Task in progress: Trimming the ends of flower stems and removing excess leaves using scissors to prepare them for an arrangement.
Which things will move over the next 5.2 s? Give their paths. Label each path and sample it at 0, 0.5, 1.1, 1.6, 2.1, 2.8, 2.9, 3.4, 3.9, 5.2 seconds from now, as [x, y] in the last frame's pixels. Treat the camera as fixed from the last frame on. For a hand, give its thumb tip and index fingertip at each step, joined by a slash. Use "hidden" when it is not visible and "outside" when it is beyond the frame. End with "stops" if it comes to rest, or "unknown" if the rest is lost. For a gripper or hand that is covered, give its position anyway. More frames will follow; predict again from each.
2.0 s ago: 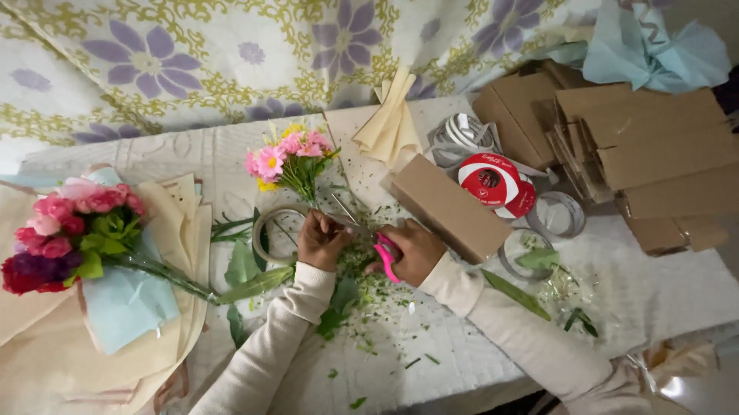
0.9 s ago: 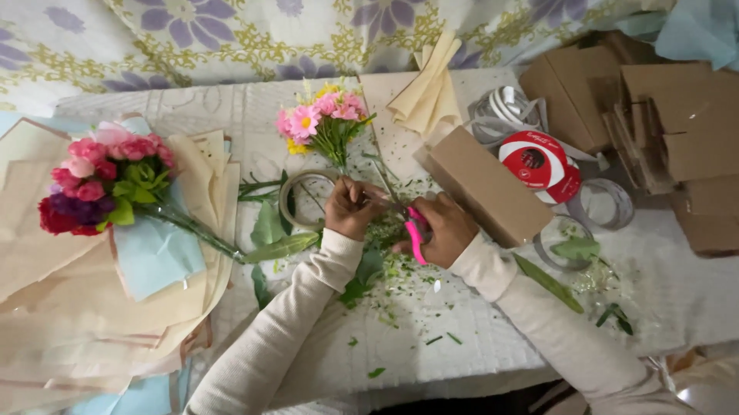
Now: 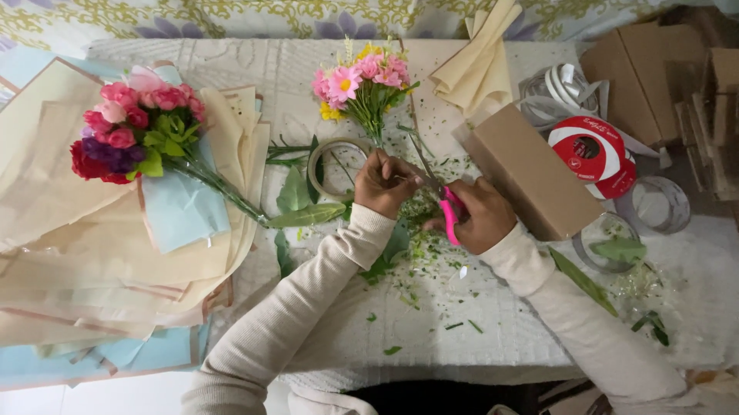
right hand: [428, 222]/[443, 197] [432, 219]/[448, 196] [427, 228]/[450, 201] [424, 226]/[449, 202] [428, 222]/[449, 200] [434, 205]/[447, 194] [426, 227]/[448, 197] [428, 221]/[448, 198] [428, 225]/[448, 197] [434, 209]/[446, 197]

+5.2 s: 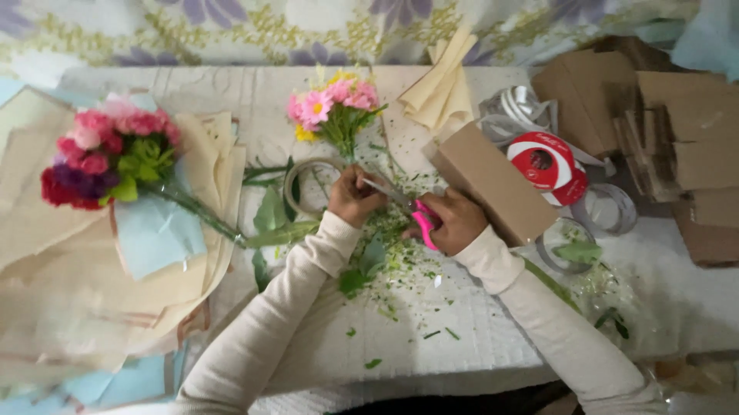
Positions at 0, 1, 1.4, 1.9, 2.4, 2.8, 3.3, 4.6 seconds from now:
right hand: [407, 220]/[418, 208] [404, 232]/[421, 211] [410, 217]/[420, 209] [405, 230]/[416, 207] [403, 241]/[424, 209] [402, 244]/[426, 215] [404, 231]/[426, 212] [403, 232]/[422, 212]

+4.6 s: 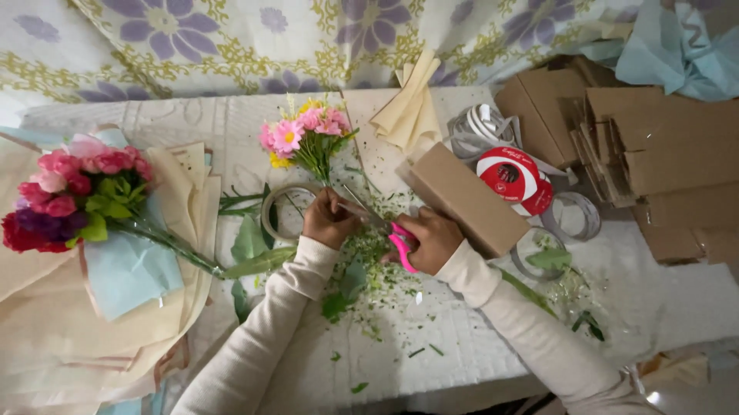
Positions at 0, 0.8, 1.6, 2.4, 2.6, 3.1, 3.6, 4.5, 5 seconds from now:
right hand: [383, 255]/[400, 233] [381, 257]/[399, 234] [382, 255]/[395, 233] [377, 258]/[394, 231] [377, 252]/[392, 231] [379, 260]/[392, 230] [384, 253]/[392, 229] [376, 247]/[385, 235] [370, 245]/[383, 227]

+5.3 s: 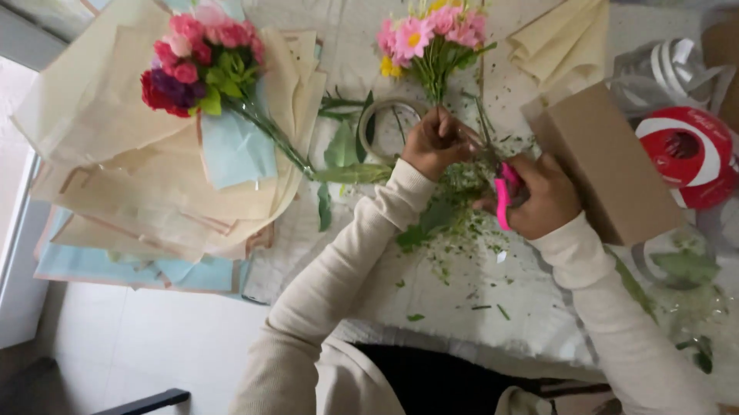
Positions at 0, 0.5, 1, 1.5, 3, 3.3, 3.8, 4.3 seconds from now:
pink-handled scissors: [499, 172] [497, 169] [494, 167] [493, 165] [492, 166] [490, 178] [496, 197] [519, 174]
left hand: [473, 143]/[442, 136] [471, 148]/[439, 136] [466, 137]/[444, 134] [464, 137]/[439, 134] [463, 137]/[438, 133] [477, 160]/[469, 118] [478, 162]/[463, 147] [474, 134]/[477, 134]
right hand: [475, 203]/[507, 178] [474, 197]/[501, 168] [470, 191]/[496, 168] [492, 177]/[499, 167] [475, 190]/[499, 169] [467, 216]/[485, 183] [491, 233]/[489, 213] [492, 204]/[508, 184]

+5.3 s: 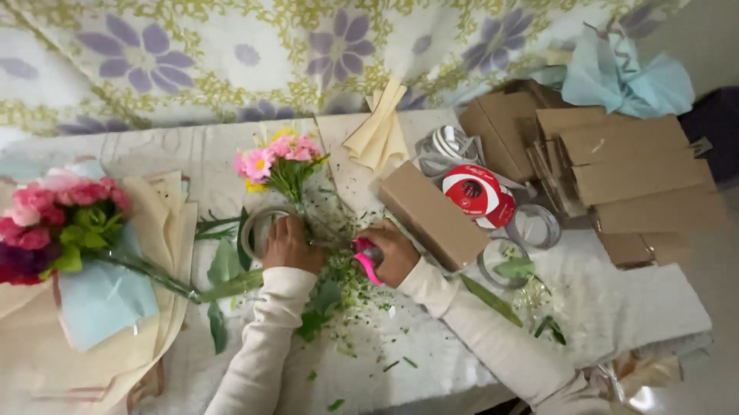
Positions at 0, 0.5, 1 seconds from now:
pink-handled scissors: [356, 250] [370, 237] [367, 239]
left hand: [323, 250]/[300, 232] [362, 265]/[347, 236] [353, 268]/[346, 249]
right hand: [354, 259]/[354, 240] [363, 259]/[370, 234] [359, 259]/[369, 233]

